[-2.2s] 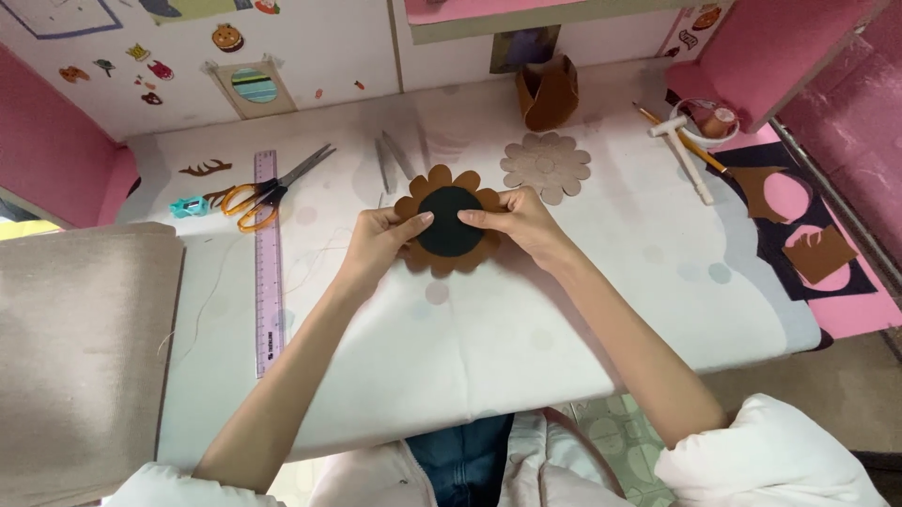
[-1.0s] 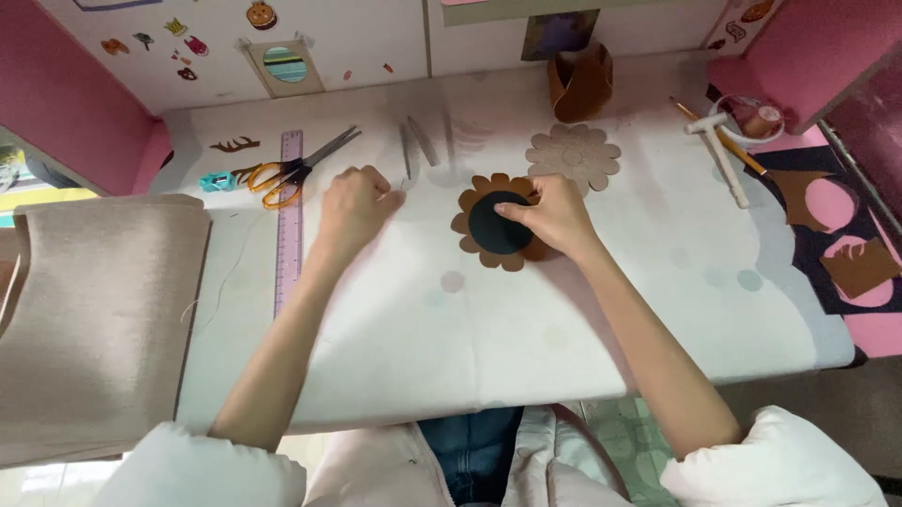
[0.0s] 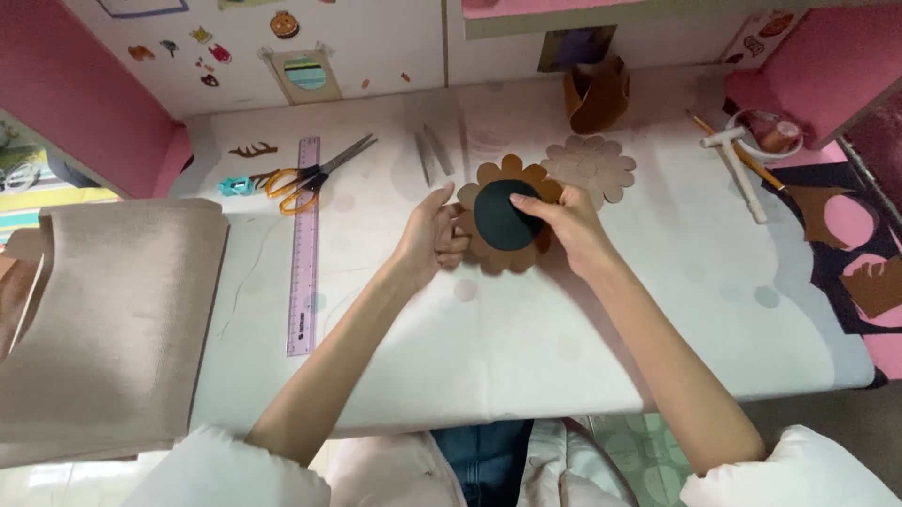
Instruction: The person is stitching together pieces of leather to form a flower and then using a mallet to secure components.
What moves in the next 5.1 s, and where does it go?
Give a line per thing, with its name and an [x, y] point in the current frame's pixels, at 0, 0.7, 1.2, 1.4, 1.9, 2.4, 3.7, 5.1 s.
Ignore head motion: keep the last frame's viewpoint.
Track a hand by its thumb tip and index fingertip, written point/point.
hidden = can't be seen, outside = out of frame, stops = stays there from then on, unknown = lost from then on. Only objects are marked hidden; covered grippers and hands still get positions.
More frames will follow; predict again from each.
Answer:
brown leather flower with black center: [507, 214] [503, 247] [502, 229] [500, 224] [511, 249] [535, 232] [521, 245] [549, 207]
left hand: [453, 186]/[471, 212] [489, 232]/[485, 237] [473, 218]/[471, 224] [472, 215]/[469, 228] [485, 211]/[483, 239] [490, 219]/[502, 205] [471, 224]/[498, 214] [420, 178]/[442, 179]
right hand: [513, 201]/[533, 211] [493, 228]/[504, 229] [501, 216]/[527, 225] [491, 204]/[523, 216] [495, 223]/[501, 224] [514, 202]/[519, 212] [499, 216]/[505, 215] [537, 178]/[543, 187]

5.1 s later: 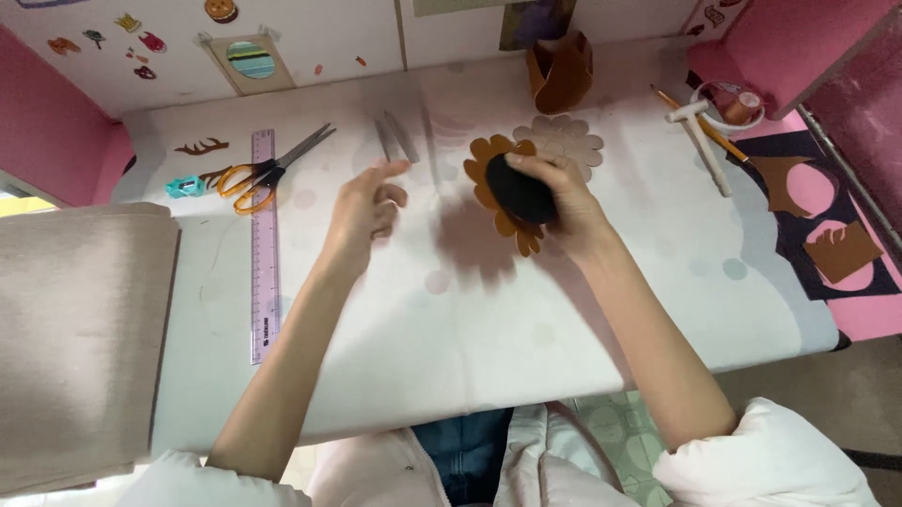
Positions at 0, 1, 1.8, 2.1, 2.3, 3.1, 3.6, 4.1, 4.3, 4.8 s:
brown leather flower with black center: [517, 190] [482, 246] [576, 160] [545, 176] [489, 216] [480, 214] [514, 224] [475, 217] stops
sewing needle with thread: hidden [460, 211] hidden hidden hidden [441, 196] [504, 197] [468, 186] [454, 187] [455, 192]
left hand: [382, 166]/[407, 166] [477, 234]/[469, 220] unknown
right hand: [503, 160]/[510, 170] [459, 221]/[465, 214] [595, 127]/[600, 153] [553, 148]/[560, 160] [485, 180]/[500, 188] [479, 184]/[480, 180] [499, 195]/[506, 192] [460, 195]/[470, 197] [461, 189]/[472, 185] [461, 195]/[471, 187]

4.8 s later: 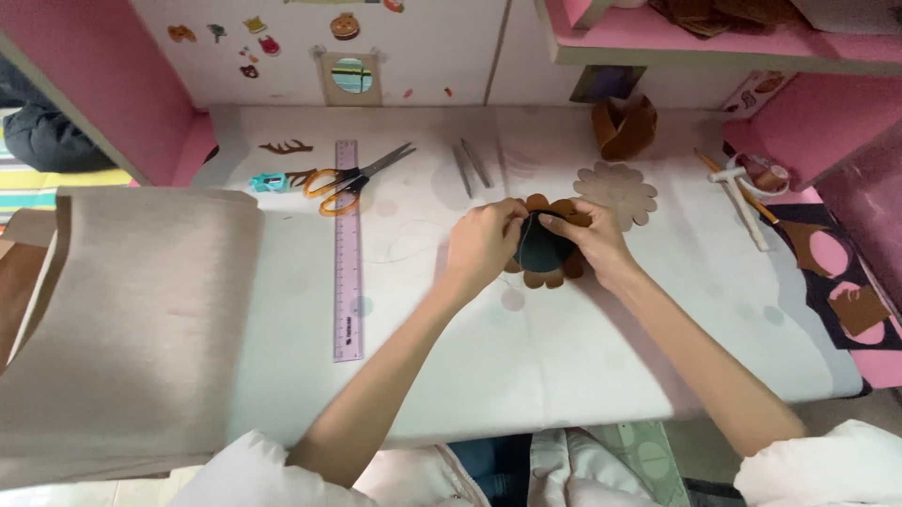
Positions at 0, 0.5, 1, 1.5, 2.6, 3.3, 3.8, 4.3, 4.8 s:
brown leather flower with black center: [543, 242] [549, 246] [552, 243] [553, 243] [552, 245] [547, 259] [554, 247] [556, 241] [563, 220]
sewing needle with thread: [530, 215] [538, 220] [540, 217] [540, 218] [537, 222] [532, 225] [537, 221] [551, 213] [573, 190]
left hand: [518, 225]/[523, 220] [527, 225]/[531, 221] [528, 227]/[534, 221] [526, 229]/[534, 223] [526, 232]/[530, 228] [524, 232]/[524, 238] [527, 228]/[526, 233] [544, 217]/[524, 215] [549, 232]/[545, 221]
right hand: [537, 219]/[543, 213] [545, 223]/[551, 216] [549, 220]/[554, 214] [547, 221]/[553, 213] [545, 219]/[550, 213] [549, 236]/[544, 234] [550, 223]/[549, 218] [554, 215]/[555, 209] [582, 189]/[578, 196]

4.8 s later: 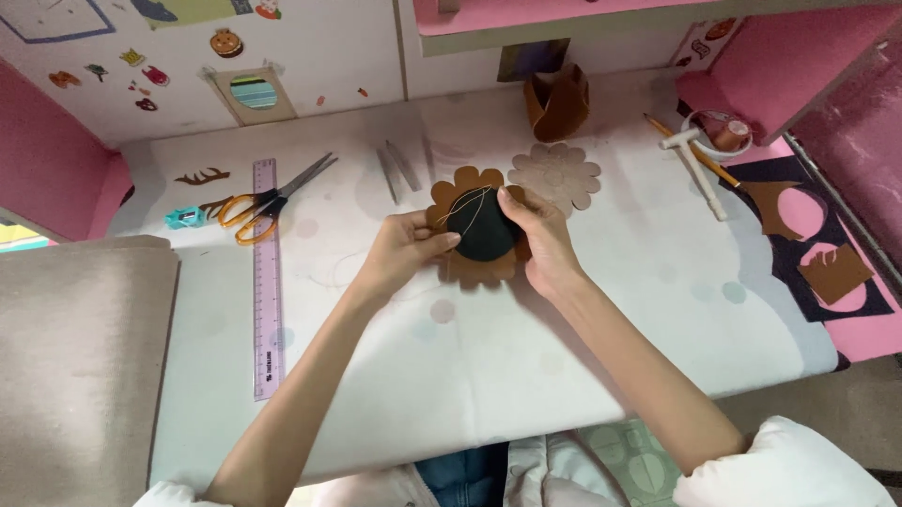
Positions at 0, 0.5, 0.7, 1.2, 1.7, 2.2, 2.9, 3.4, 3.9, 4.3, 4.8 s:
brown leather flower with black center: [481, 224] [478, 225] [475, 227] [474, 230] [469, 228] [466, 230] [459, 262] [460, 274] [464, 245] [477, 231] [483, 250]
sewing needle with thread: [486, 190] [479, 196] [480, 199] [478, 200] [480, 201] [479, 201] [456, 234] [450, 239] [406, 202] [379, 186] [305, 153]
left hand: [463, 239]/[462, 226] [453, 241]/[454, 231] [461, 242]/[456, 233] [460, 239]/[457, 231] [448, 230]/[447, 235] [453, 234]/[449, 229] [443, 225]/[455, 231] [443, 234]/[452, 235] [398, 201]/[407, 202] [370, 185]/[377, 188] [300, 153]/[310, 157]
right hand: [495, 188]/[496, 194] [481, 194]/[486, 203] [479, 199]/[487, 205] [478, 199]/[485, 210] [478, 199]/[486, 211] [473, 201]/[483, 214] [460, 238]/[462, 229] [455, 246]/[459, 237] [466, 227]/[468, 217] [480, 207]/[481, 204] [480, 228]/[480, 217]

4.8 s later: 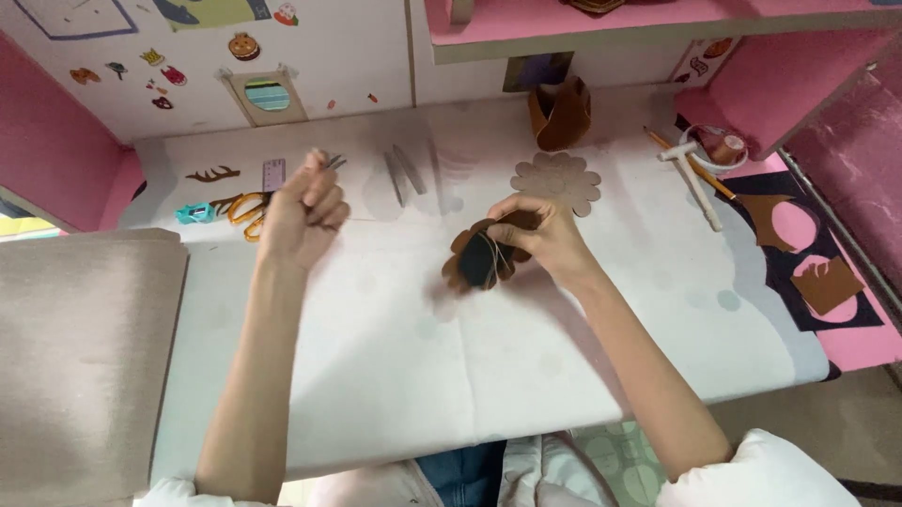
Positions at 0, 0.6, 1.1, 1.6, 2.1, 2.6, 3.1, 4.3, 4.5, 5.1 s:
brown leather flower with black center: [486, 255] [561, 201] [582, 190] [493, 242] [519, 265] [519, 269] [494, 259] [481, 251] [479, 249] [479, 261]
sewing needle with thread: [316, 156] [141, 165] [118, 169] [426, 193] [485, 232] [485, 236] [468, 230] hidden hidden hidden
left hand: [310, 156]/[320, 160] [146, 174]/[149, 171] [124, 173]/[129, 173] [406, 210]/[426, 190] [482, 235]/[500, 224] [480, 237]/[499, 229] [461, 230]/[481, 228] [465, 248]/[470, 233] [464, 244]/[465, 228] [466, 248]/[466, 239]
right hand: [484, 234]/[484, 223] [567, 169]/[562, 184] [590, 158]/[590, 181] [493, 210]/[496, 208] [496, 220]/[484, 225] [493, 231]/[483, 228] [474, 225]/[474, 226] [483, 220]/[484, 219] [482, 220]/[482, 220] [472, 227]/[474, 224]

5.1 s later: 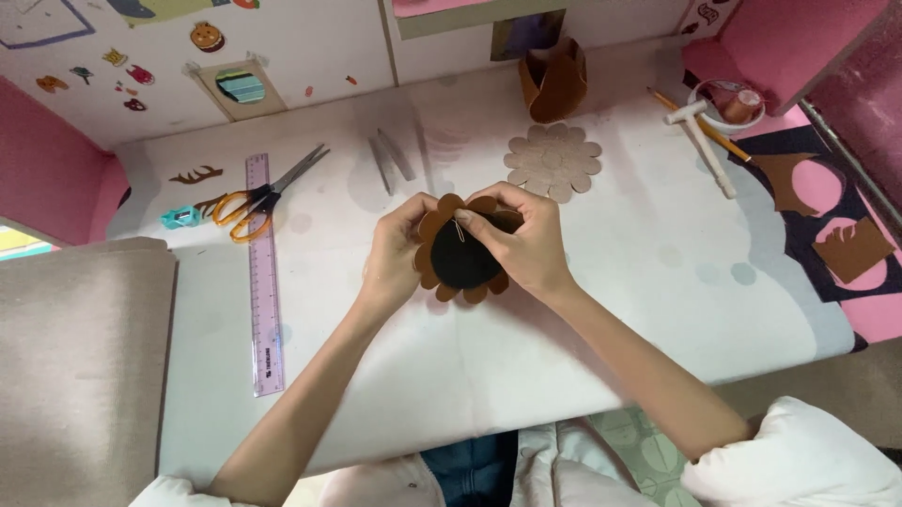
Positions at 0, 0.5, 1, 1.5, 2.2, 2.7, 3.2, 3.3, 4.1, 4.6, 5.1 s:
brown leather flower with black center: [467, 249] [469, 235] [474, 234] [469, 238] [501, 201] [515, 175] [475, 224] [466, 228] [460, 232] [483, 209] [524, 176]
sewing needle with thread: hidden [461, 208] [458, 211] [455, 210] [281, 139] [203, 146] [452, 217] [449, 215] [384, 181] [452, 201] [205, 144]
left hand: [455, 234]/[454, 225] [415, 202]/[424, 180] [454, 219]/[451, 220] [452, 215]/[438, 214] [280, 138]/[292, 147] [221, 169]/[224, 147] [456, 217]/[460, 217] [450, 215]/[452, 216] [386, 177]/[393, 193] [456, 201]/[463, 195] [219, 156]/[218, 167]
right hand: [457, 213]/[458, 210] [471, 197]/[471, 198] [468, 203]/[467, 200] [462, 207]/[463, 210] [504, 169]/[505, 165] [523, 156]/[525, 150] [457, 217]/[458, 217] [458, 213]/[460, 214] [459, 207]/[459, 209] [484, 184]/[487, 177] [541, 148]/[543, 148]

